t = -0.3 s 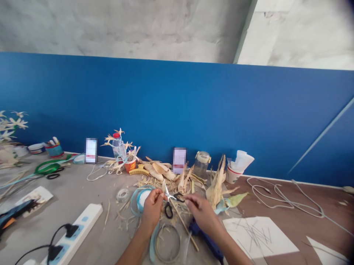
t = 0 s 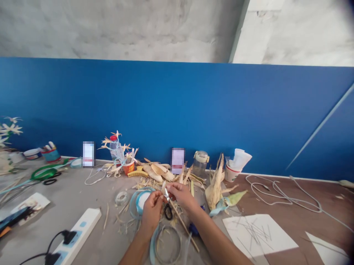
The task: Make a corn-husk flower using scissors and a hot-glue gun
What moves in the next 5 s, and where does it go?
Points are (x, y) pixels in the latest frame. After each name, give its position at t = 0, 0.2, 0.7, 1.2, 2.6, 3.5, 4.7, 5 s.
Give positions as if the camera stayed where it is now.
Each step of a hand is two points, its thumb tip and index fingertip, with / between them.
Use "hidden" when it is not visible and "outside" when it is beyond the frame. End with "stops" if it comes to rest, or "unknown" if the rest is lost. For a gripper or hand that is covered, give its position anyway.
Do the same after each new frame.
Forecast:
right hand: (167, 186)/(166, 191) (166, 187)/(167, 192) (167, 189)/(168, 193) (168, 190)/(168, 195) (167, 191)/(165, 197) (164, 195)/(165, 197) (171, 189)/(168, 188) (167, 193)/(167, 196)

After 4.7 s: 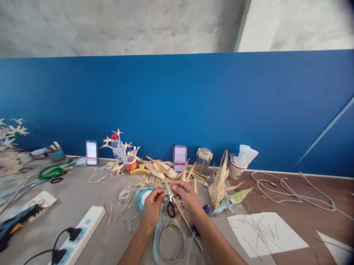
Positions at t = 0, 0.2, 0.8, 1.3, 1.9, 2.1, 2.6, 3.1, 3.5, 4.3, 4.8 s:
small corn-husk petal: (168, 191) (167, 191) (169, 192) (169, 192) (171, 197) (172, 198) (171, 195) (169, 193) (168, 192) (169, 196) (171, 198)
left hand: (165, 192)/(166, 193) (166, 195)/(168, 195) (168, 198)/(171, 199) (167, 197)/(169, 197) (169, 200)/(170, 202) (170, 201)/(170, 203) (168, 198)/(171, 198) (170, 197)/(167, 196) (166, 195)/(166, 197) (169, 197)/(171, 200) (170, 201)/(172, 204)
right hand: (173, 188)/(170, 187) (169, 192)/(169, 194) (173, 193)/(173, 197) (172, 191)/(172, 196) (171, 193)/(173, 198) (170, 193)/(173, 198) (172, 189)/(175, 196) (170, 188)/(172, 195) (170, 189)/(172, 195) (171, 194)/(172, 199) (170, 191)/(175, 196)

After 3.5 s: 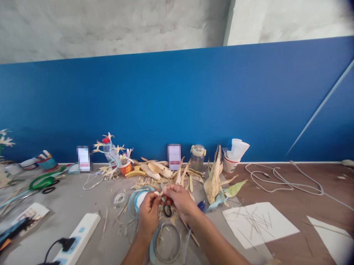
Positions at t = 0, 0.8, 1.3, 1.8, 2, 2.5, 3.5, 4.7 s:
left hand: (160, 196)/(160, 198) (163, 198)/(165, 201) (164, 201)/(166, 204) (163, 200)/(165, 202) (163, 201)/(166, 203) (164, 201)/(166, 204) (163, 199)/(165, 201) (154, 191)/(156, 193)
right hand: (163, 189)/(166, 195) (163, 195)/(165, 199) (163, 192)/(168, 196) (165, 196)/(167, 198) (167, 198)/(168, 201) (167, 199)/(168, 196) (165, 191)/(167, 195) (161, 200)/(162, 200)

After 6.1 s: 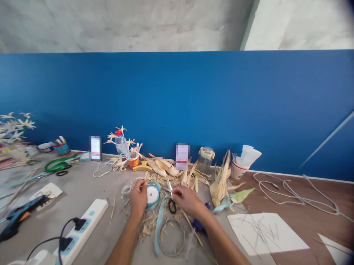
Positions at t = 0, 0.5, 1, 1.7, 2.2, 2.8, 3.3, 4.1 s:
small corn-husk petal: (145, 179) (146, 187) hidden hidden (140, 184) (140, 181) hidden hidden
left hand: (146, 182)/(147, 182) (148, 187)/(150, 187) (144, 187)/(145, 185) (145, 188)/(148, 190) (138, 187)/(140, 180) (136, 183)/(141, 180) (132, 180)/(134, 174) (166, 197)/(170, 199)
right hand: (174, 196)/(173, 199) (174, 197)/(173, 200) (185, 187)/(184, 189) (181, 201)/(178, 200) (183, 213)/(178, 213) (181, 197)/(177, 200) (178, 197)/(176, 199) (183, 189)/(181, 180)

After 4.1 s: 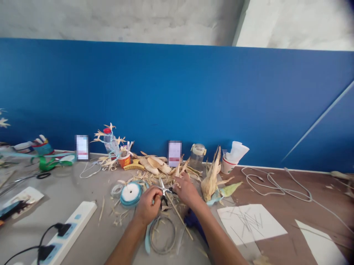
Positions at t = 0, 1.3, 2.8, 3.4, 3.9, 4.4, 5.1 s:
small corn-husk petal: hidden hidden (156, 188) (160, 188) (153, 181) stops
left hand: (157, 195)/(161, 197) (153, 196)/(160, 196) (159, 185)/(161, 191) (160, 188)/(160, 193) (150, 184)/(151, 186) stops
right hand: (175, 186)/(173, 178) (175, 196)/(172, 196) unknown

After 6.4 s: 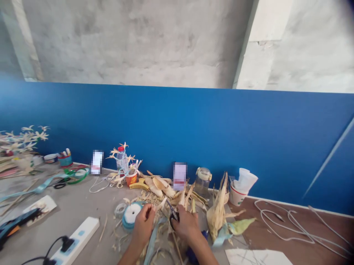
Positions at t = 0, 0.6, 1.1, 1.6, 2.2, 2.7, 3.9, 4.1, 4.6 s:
black-handled scissors: (173, 212) (170, 217) (164, 223) (164, 223) (165, 220) (160, 224) (163, 216) stops
small corn-husk petal: (161, 205) (153, 202) (154, 204) (154, 206) (153, 210) (148, 221) (153, 208) (153, 208) (156, 209)
left hand: (156, 207)/(155, 213) (151, 202)/(151, 208) (154, 203)/(153, 210) (156, 204)/(155, 212) (147, 200)/(155, 206) (154, 209)/(158, 206) (152, 205)/(150, 207) (154, 206)/(152, 210) (157, 206)/(154, 212)
right hand: (175, 220)/(176, 211) (168, 219)/(167, 217) (163, 225)/(161, 221) (164, 226)/(162, 226) (166, 226)/(163, 224) (161, 233)/(159, 231) (164, 223)/(161, 215) (163, 224)/(160, 217) (163, 225)/(158, 217)

